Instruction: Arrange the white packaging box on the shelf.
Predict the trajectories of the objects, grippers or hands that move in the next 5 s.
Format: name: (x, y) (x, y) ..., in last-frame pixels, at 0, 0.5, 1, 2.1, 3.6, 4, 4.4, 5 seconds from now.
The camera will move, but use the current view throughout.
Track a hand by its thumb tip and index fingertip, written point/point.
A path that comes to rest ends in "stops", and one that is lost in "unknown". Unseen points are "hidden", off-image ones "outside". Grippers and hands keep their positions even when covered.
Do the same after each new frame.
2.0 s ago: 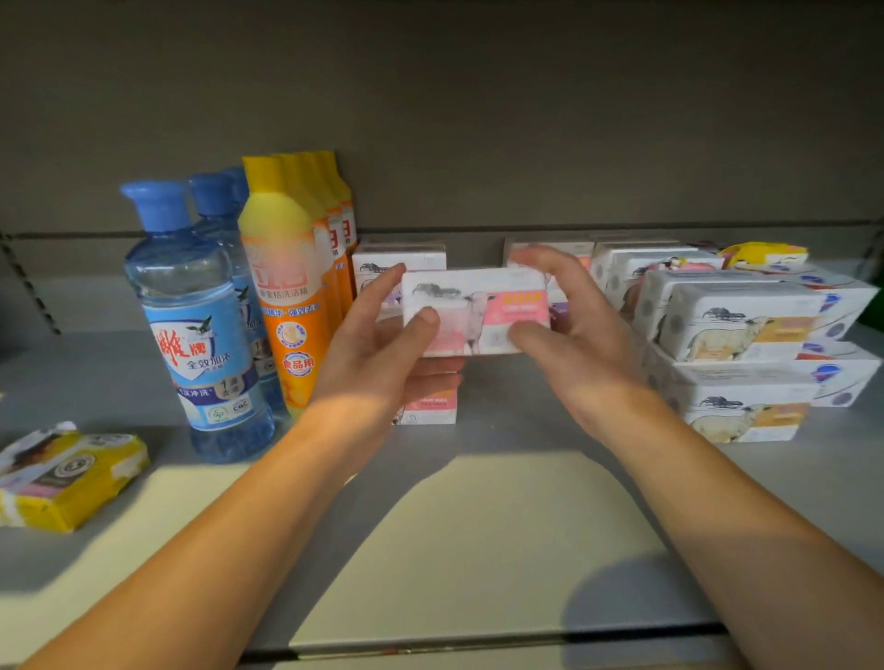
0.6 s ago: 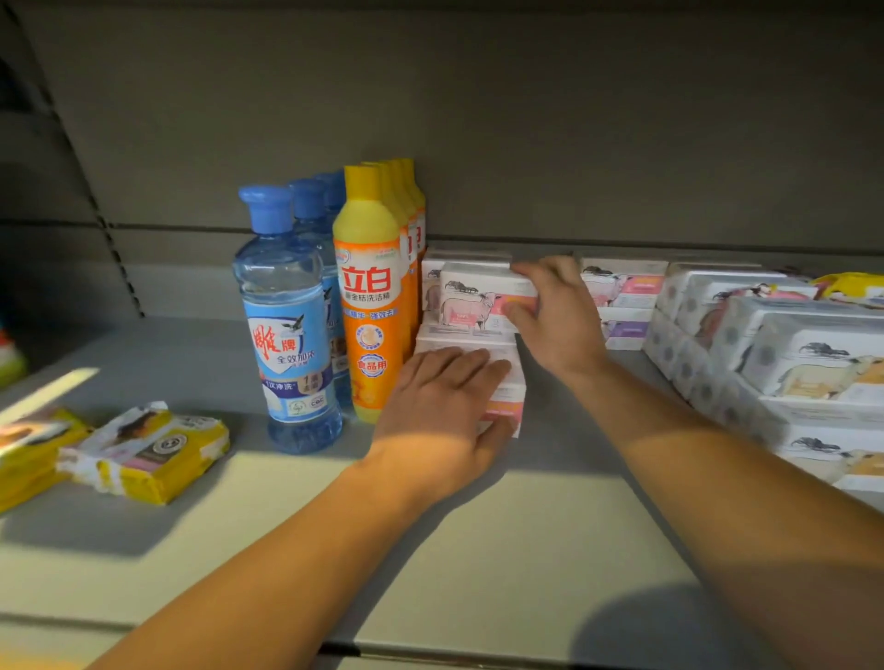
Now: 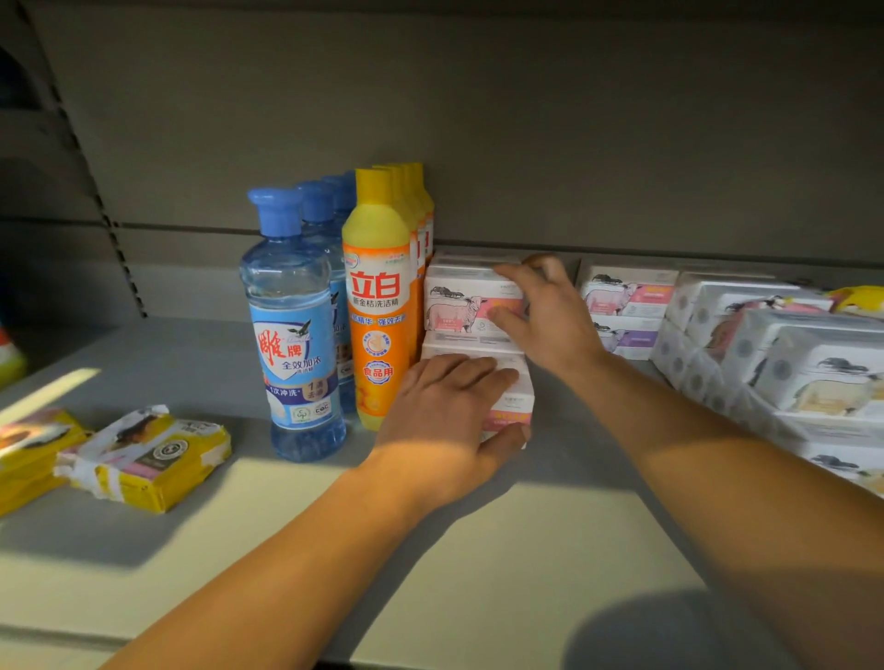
white and pink soap box: (474, 303) (501, 297) stops
white and pink soap box: (628, 292) (626, 286) (608, 286) (559, 341) (557, 339) (569, 347) (563, 353) (588, 333)
left hand: (523, 422)/(513, 364) (538, 359)/(521, 337) (530, 346)/(517, 319) (514, 341)/(506, 301) (494, 332)/(499, 329) (493, 319)/(511, 308) (517, 341)/(496, 280) (501, 365)/(480, 307)
right hand: (489, 307)/(497, 266) (599, 297)/(624, 256) (582, 298)/(603, 254) (609, 328)/(593, 303) (599, 335)/(580, 348) (615, 318)/(602, 322) (592, 378)/(591, 298) (596, 353)/(616, 295)

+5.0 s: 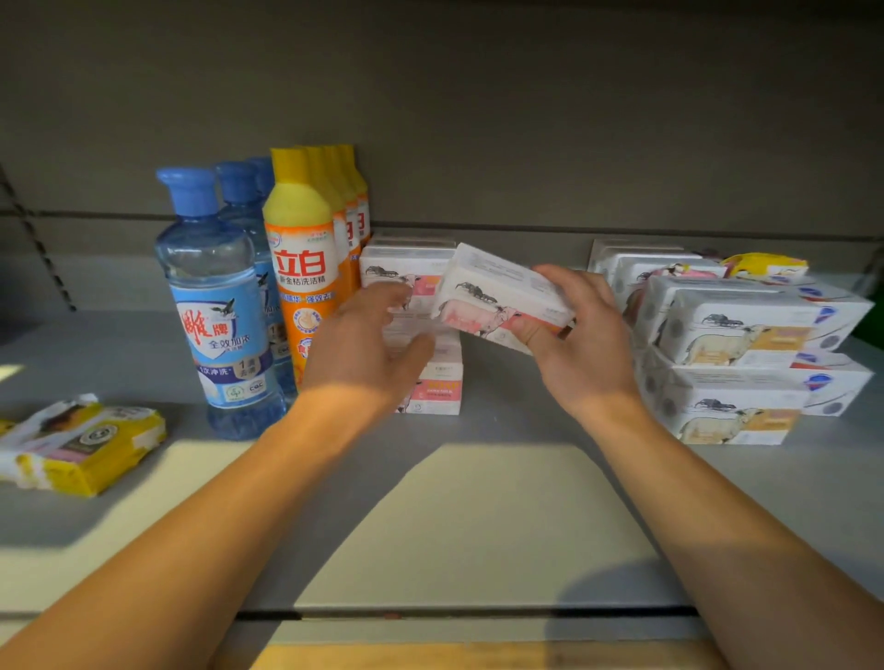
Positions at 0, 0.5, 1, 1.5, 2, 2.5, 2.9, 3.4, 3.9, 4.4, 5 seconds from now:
white and pink soap box: (500, 300) (390, 292) stops
white and purple soap box: (538, 306) (538, 306) (538, 306) (538, 306) (538, 306) (538, 306) (538, 306) (538, 306) (522, 307) (529, 321) (427, 317)
left hand: (428, 335)/(408, 282) (430, 394)/(422, 339) (426, 391)/(422, 336) (418, 389)/(415, 340) (413, 384)/(410, 339) (411, 384)/(405, 339) (413, 385)/(406, 337) (430, 365)/(424, 328) (438, 370)/(428, 337) (436, 350)/(424, 317) (401, 327)/(400, 296)
right hand: (516, 320)/(531, 266) (427, 300)/(433, 257) (414, 298)/(422, 258) (434, 366)/(440, 332) (431, 383)/(437, 333) (421, 390)/(432, 332) (425, 388)/(437, 329) (501, 313)/(511, 293) (521, 315)/(512, 279) (532, 317)/(525, 279) (468, 327)/(468, 269)

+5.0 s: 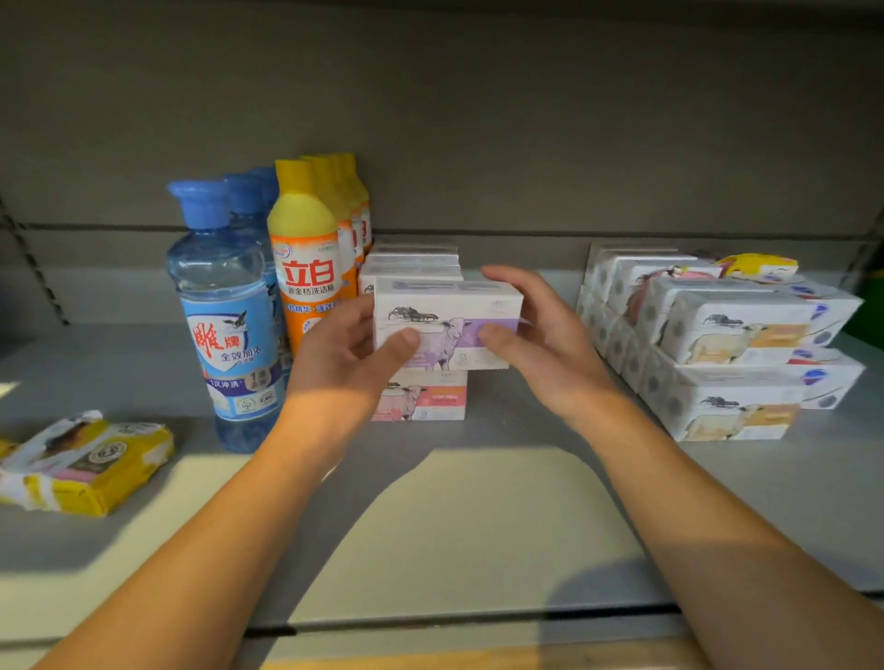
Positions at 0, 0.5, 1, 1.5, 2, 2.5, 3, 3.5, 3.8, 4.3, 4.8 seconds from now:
white and purple soap box: (447, 325) (475, 344) (462, 324) (462, 344) (469, 309) (470, 329) (462, 339) (516, 293) (443, 298) (412, 314) (413, 316)
left hand: (412, 334)/(410, 303) (444, 395)/(424, 287) (413, 322)/(418, 347) (418, 331)/(418, 341) (419, 345)/(427, 316) (406, 327)/(407, 286) (426, 354)/(410, 290) (433, 378)/(423, 355) (445, 399)/(430, 354) (428, 414)/(423, 358) (445, 407)/(442, 359)
right hand: (480, 333)/(478, 275) (505, 321)/(484, 310) (513, 305)/(500, 317) (502, 320)/(500, 352) (511, 315)/(513, 278) (518, 292)/(510, 301) (473, 361)/(479, 295) (527, 312)/(550, 260) (458, 313)/(473, 260) (425, 320)/(437, 276) (477, 333)/(486, 284)

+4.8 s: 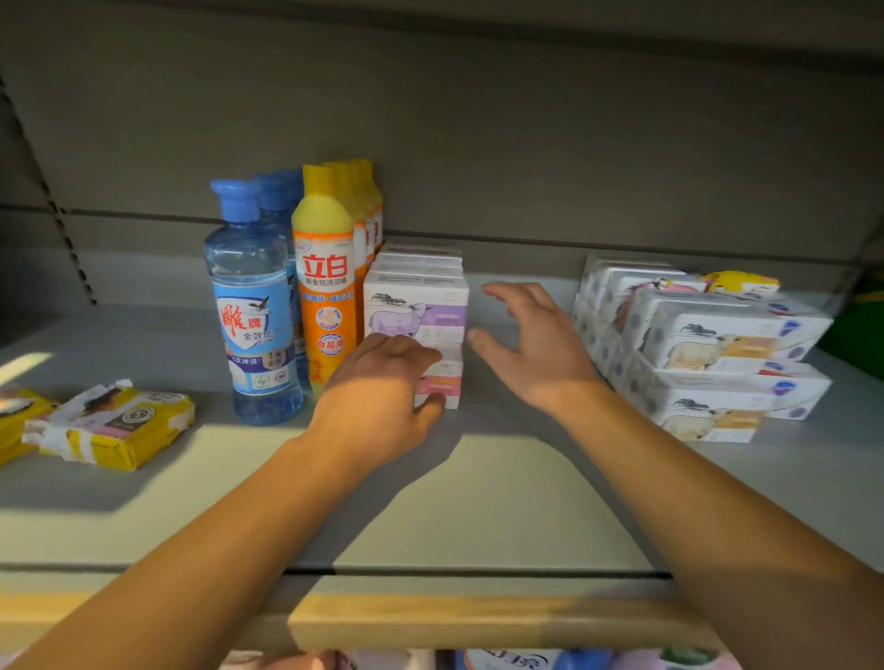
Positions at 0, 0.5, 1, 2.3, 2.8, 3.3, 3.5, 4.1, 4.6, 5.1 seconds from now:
white and orange soap box: (709, 410) (709, 410) (710, 423) (593, 371) (597, 379) (592, 386) (589, 392) (563, 414) (514, 355) (489, 318)
left hand: (439, 394)/(439, 351) (601, 442)/(581, 397) (600, 445)/(582, 404) (563, 360)/(551, 369) (554, 353)/(557, 381) (556, 355)/(545, 331) (559, 381)/(533, 336) (494, 431)/(493, 391) (473, 453)/(460, 432) (462, 443)/(454, 428)
right hand: (472, 330)/(482, 286) (716, 407)/(730, 368) (730, 426)/(744, 398) (648, 366)/(613, 377) (642, 367)/(620, 384) (622, 381)/(625, 376) (615, 421)/(618, 343) (573, 421)/(566, 369) (527, 357)/(513, 322) (506, 316)/(490, 289)

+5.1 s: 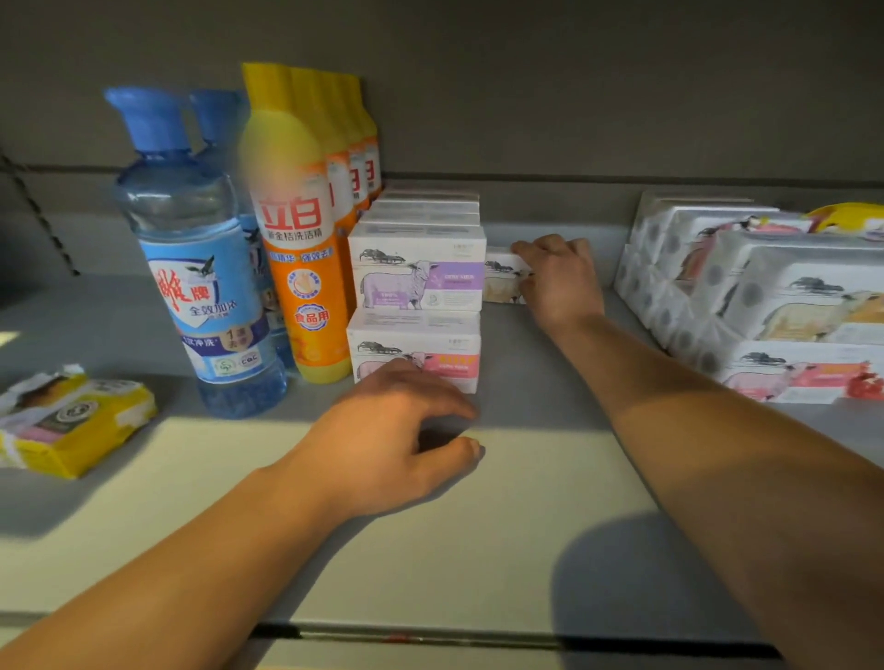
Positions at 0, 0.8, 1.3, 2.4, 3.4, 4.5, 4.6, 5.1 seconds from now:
white and orange soap box: (518, 278) (523, 270) (544, 263) stops
white and orange soap box: (815, 300) (815, 300) (813, 283) (600, 350) (595, 329) (621, 339) (617, 339) (605, 343)
left hand: (482, 443)/(472, 421) (474, 444)/(437, 432) (592, 412)/(591, 381) (582, 348)/(584, 328) (594, 320)/(568, 330) (570, 309)/(575, 278) (573, 324)/(560, 271) (598, 355)/(592, 288)
right hand: (539, 274)/(520, 242) (539, 297)/(541, 249) (787, 278)/(789, 238) (628, 348)/(643, 299) (694, 328)/(657, 322) (688, 319)/(682, 316) (662, 355)/(668, 297) (619, 396)/(632, 307)

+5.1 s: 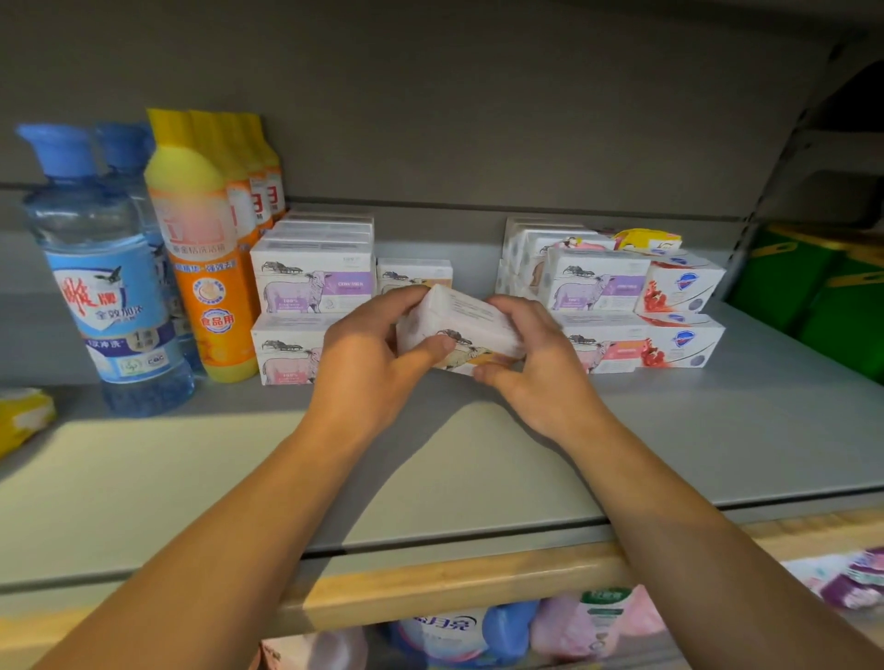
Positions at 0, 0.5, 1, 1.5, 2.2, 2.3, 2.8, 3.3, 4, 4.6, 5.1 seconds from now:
white and orange soap box: (463, 332) (462, 366) (423, 335) (398, 287) (407, 288) stops
white and pink soap box: (605, 345) (605, 345) (605, 345) (605, 345) (605, 345) (605, 345) (596, 346) (514, 353) (462, 348) (447, 315) (459, 324)
left hand: (448, 337)/(436, 287) (422, 383)/(414, 341) (393, 426)/(375, 416) (384, 423)/(384, 399) (387, 424)/(366, 424) (392, 426)/(370, 424) (459, 394)/(457, 372) (456, 360)/(439, 322) (448, 370)/(413, 285) (392, 294)/(401, 333) (409, 315)/(416, 353)
right hand: (476, 372)/(480, 304) (477, 376)/(466, 321) (452, 334)/(438, 297) (431, 293)/(418, 264) (447, 314)/(442, 287) (477, 330)/(470, 306) (594, 366)/(604, 319) (518, 358)/(526, 317) (490, 324)/(474, 301) (491, 311)/(474, 339) (506, 308)/(488, 331)

